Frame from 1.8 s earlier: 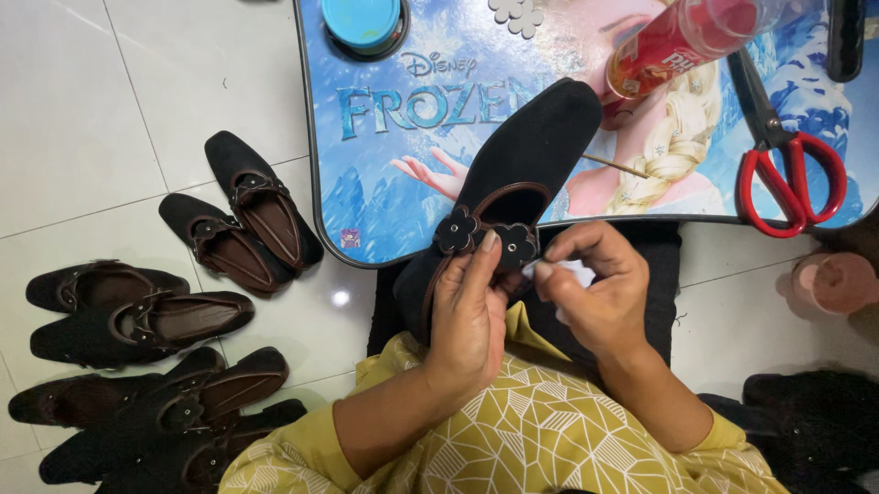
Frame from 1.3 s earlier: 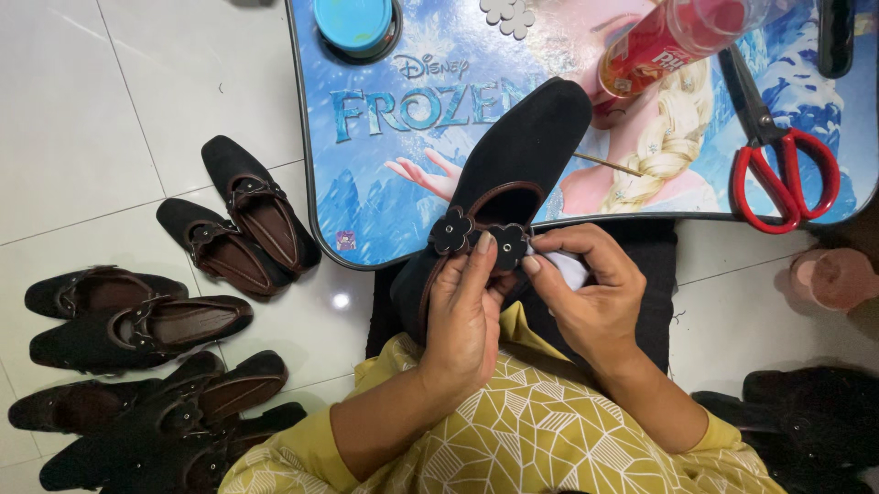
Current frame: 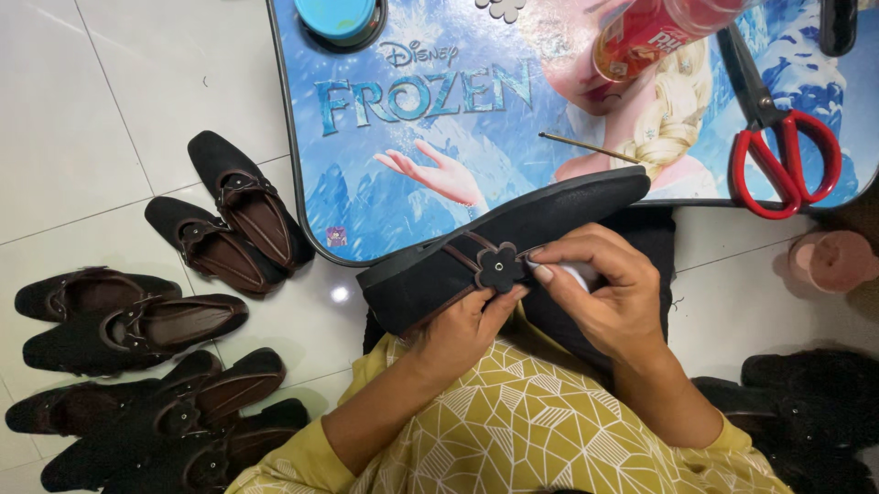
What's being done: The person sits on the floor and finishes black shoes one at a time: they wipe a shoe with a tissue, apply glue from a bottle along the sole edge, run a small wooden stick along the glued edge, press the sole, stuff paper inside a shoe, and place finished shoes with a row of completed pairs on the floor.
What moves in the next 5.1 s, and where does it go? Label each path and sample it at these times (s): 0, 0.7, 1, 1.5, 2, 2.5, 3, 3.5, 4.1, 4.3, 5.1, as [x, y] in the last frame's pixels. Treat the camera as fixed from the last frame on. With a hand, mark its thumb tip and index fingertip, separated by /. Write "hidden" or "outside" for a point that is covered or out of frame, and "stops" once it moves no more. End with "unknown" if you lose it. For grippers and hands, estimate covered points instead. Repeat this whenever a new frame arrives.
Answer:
black shoe with flower strap: [494, 247] [445, 163] [418, 171] [419, 171] [412, 171] [417, 170] stops
white wiping tissue: [570, 274] [562, 255] [526, 238] [488, 229] [457, 216] [455, 211] [455, 209] [454, 208] [451, 224] [447, 231] hidden
left hand: [522, 291]/[521, 279] [417, 225]/[402, 169] [373, 200]/[381, 166] [368, 196]/[382, 164] [415, 203]/[393, 162] [418, 204]/[408, 171] [429, 207]/[416, 176] [424, 205]/[414, 173] [426, 199]/[414, 165] [427, 198]/[414, 165] [441, 212]/[421, 173]
right hand: [542, 271]/[542, 256] [538, 256]/[535, 243] [497, 238]/[494, 225] [458, 227]/[458, 211] [469, 231]/[461, 212] [465, 224]/[457, 205] [462, 209]/[465, 196] [467, 227]/[459, 207] [459, 240]/[451, 227] [453, 252]/[437, 233] [484, 209]/[480, 191]

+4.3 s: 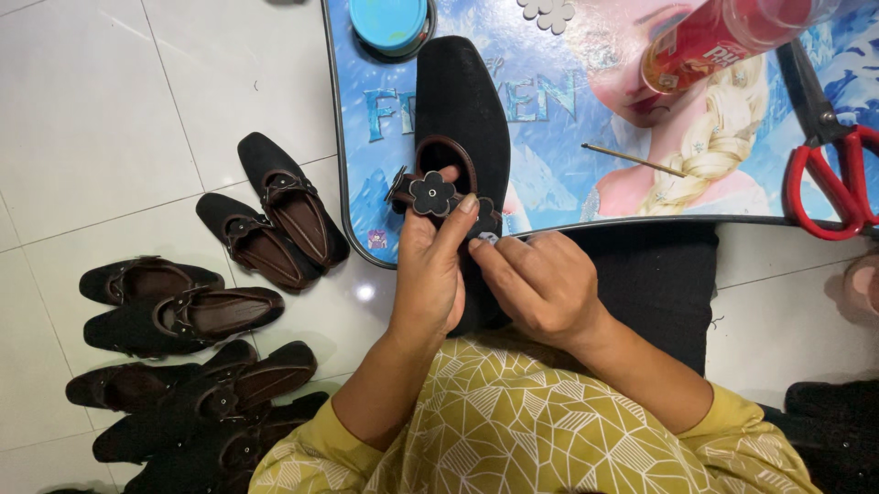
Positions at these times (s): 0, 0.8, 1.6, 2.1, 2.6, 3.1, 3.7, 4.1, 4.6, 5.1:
black shoe with flower strap: [460, 176] [462, 176] [481, 176] [479, 175] [486, 179] [492, 181] [493, 182] [495, 182] [498, 184] [501, 178]
white wiping tissue: [488, 239] hidden [656, 134] [675, 164] stops
small wooden stick: [632, 159] [632, 159] [632, 159] [529, 214] [538, 218] [541, 232] [548, 228] [543, 236] [550, 238] [619, 210]
left hand: [466, 205]/[455, 172] [480, 219]/[462, 180] [506, 243]/[480, 191] [503, 238]/[482, 189] [512, 241]/[494, 194] [517, 245]/[499, 198] [519, 246]/[501, 199] [521, 247]/[503, 199] [526, 248]/[505, 202] [529, 248]/[511, 205]
right hand: [491, 259]/[477, 241] [523, 218]/[521, 200] [606, 158]/[617, 155] [534, 218]/[537, 206] [550, 224]/[537, 209] [556, 243]/[544, 222] [567, 238]/[550, 215] [557, 247]/[555, 230] [570, 238]/[555, 227] [623, 221]/[620, 197]

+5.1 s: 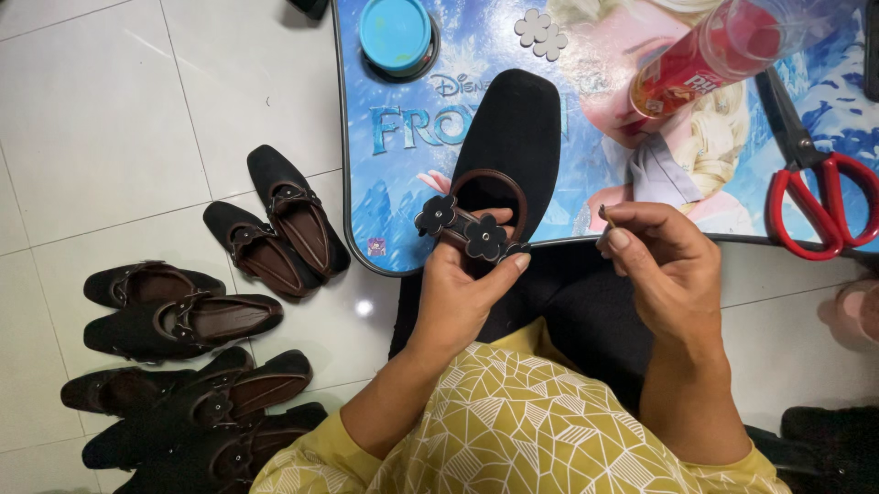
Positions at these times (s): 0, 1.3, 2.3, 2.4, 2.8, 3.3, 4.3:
black shoe with flower strap: [497, 192] [485, 166] [512, 178] [514, 179] [541, 166] [551, 172] [437, 198]
white wiping tissue: [659, 174] [634, 169] [568, 298] [551, 305] [617, 297] [688, 288] [455, 315]
small wooden stick: [607, 224] [723, 202] stops
left hand: [523, 260]/[507, 219] [451, 272]/[488, 288] [468, 223]/[538, 218] [470, 227]/[537, 216] [544, 238]/[552, 216] [554, 233]/[577, 220] [406, 262]/[495, 238]
right hand: [614, 237]/[610, 214] [638, 185]/[637, 168] [558, 297]/[565, 301] [555, 293]/[550, 305] [599, 266]/[594, 248] [698, 288]/[715, 279] [480, 314]/[467, 305]

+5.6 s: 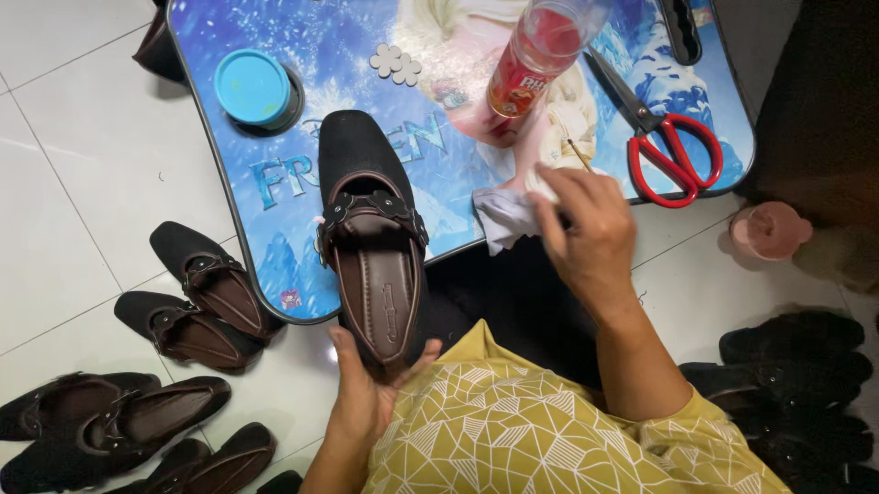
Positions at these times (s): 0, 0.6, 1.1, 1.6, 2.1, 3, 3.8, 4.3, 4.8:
small wooden stick: [582, 159] [505, 272] [473, 314] [480, 306] [479, 309] [483, 310] [484, 312] [493, 325] [463, 339]
left hand: [340, 329]/[388, 301] [380, 312]/[425, 272] [386, 306]/[429, 268] [392, 305]/[435, 272] [399, 305]/[436, 267] [405, 298]/[437, 261] [404, 299]/[429, 259] [396, 315]/[429, 271] [430, 312]/[439, 285]
right hand: [535, 199]/[541, 171] [527, 287]/[530, 276] [493, 325]/[494, 309] [502, 313]/[494, 300] [499, 320]/[494, 306] [505, 313]/[489, 315] [504, 316]/[490, 316] [507, 336]/[503, 324] [484, 345]/[482, 331]

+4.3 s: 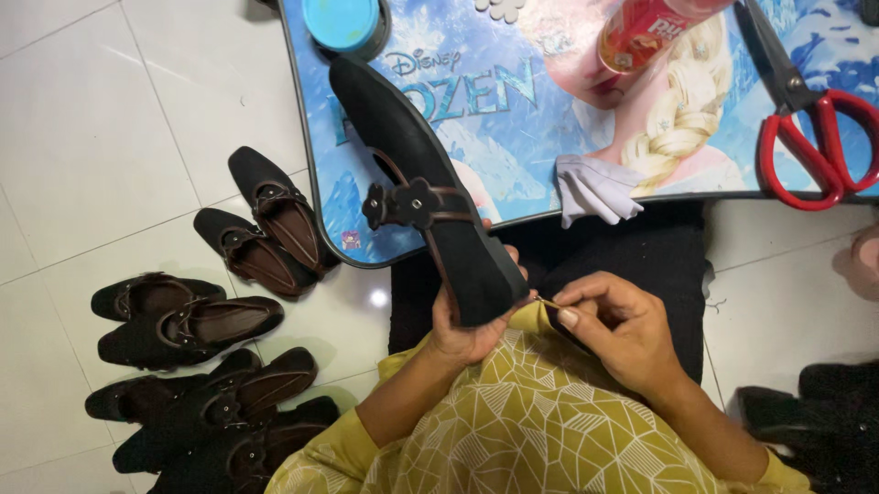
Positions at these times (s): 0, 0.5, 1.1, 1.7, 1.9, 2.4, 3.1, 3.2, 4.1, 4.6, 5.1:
black shoe with flower strap: [429, 195] [448, 180] [452, 181] [421, 246] [416, 253] [443, 283] [460, 291] stops
small wooden stick: [549, 303] [519, 309] [541, 309] [556, 255] [539, 253] [493, 222] [505, 228] [507, 226] [512, 230] stops
left hand: [448, 274]/[490, 235] [483, 277]/[496, 251] [491, 276]/[504, 253] [437, 297]/[430, 270] [429, 316]/[426, 291] [425, 351]/[437, 330] [435, 357]/[449, 333] [435, 357]/[450, 333] [438, 353]/[439, 330] stops
right hand: [561, 317]/[559, 304] [536, 322]/[537, 307] [562, 312]/[549, 310] [569, 271]/[556, 266] [558, 277]/[551, 259] [513, 247]/[512, 225] [525, 240]/[517, 225] [527, 237]/[517, 226] [530, 248]/[528, 230] [542, 237]/[523, 232] [531, 250]/[528, 230]

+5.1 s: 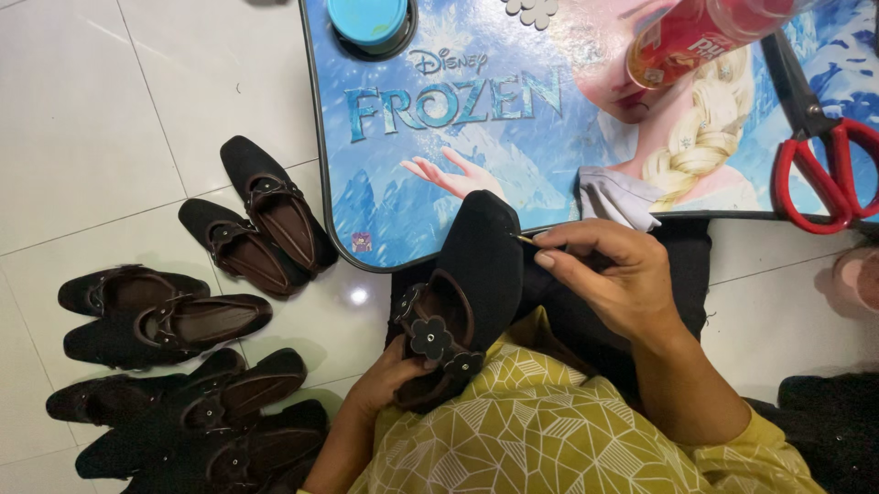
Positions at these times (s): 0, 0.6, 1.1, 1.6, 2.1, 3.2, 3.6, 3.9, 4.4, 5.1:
black shoe with flower strap: [459, 302] [455, 302] [441, 306] [437, 289] [438, 291] [453, 296] [460, 298] stops
white wiping tissue: [617, 198] [617, 198] [617, 198] outside outside [813, 90] [522, 213] [510, 210] [596, 218] [742, 163]
small wooden stick: [527, 240] [574, 205] [642, 155] [675, 175] [675, 175] [675, 175] [675, 175] [675, 175] [675, 175] [600, 197]
plastic bottle with red label: [707, 27] [707, 27] [707, 27] [707, 27] [731, 7] [724, 36] [726, 24] stops
left hand: [434, 357]/[435, 336] [433, 359]/[439, 341] [421, 355]/[430, 331] [429, 339]/[433, 301] [429, 340]/[430, 298] [435, 329]/[453, 327] [442, 331]/[462, 332] stops
right hand: [546, 259]/[544, 239] [595, 221]/[582, 213] [610, 190]/[632, 165] outside outside [837, 42]/[861, 4] [540, 230]/[530, 208] [528, 229]/[516, 208] [564, 200]/[559, 184] [617, 209]/[625, 200]

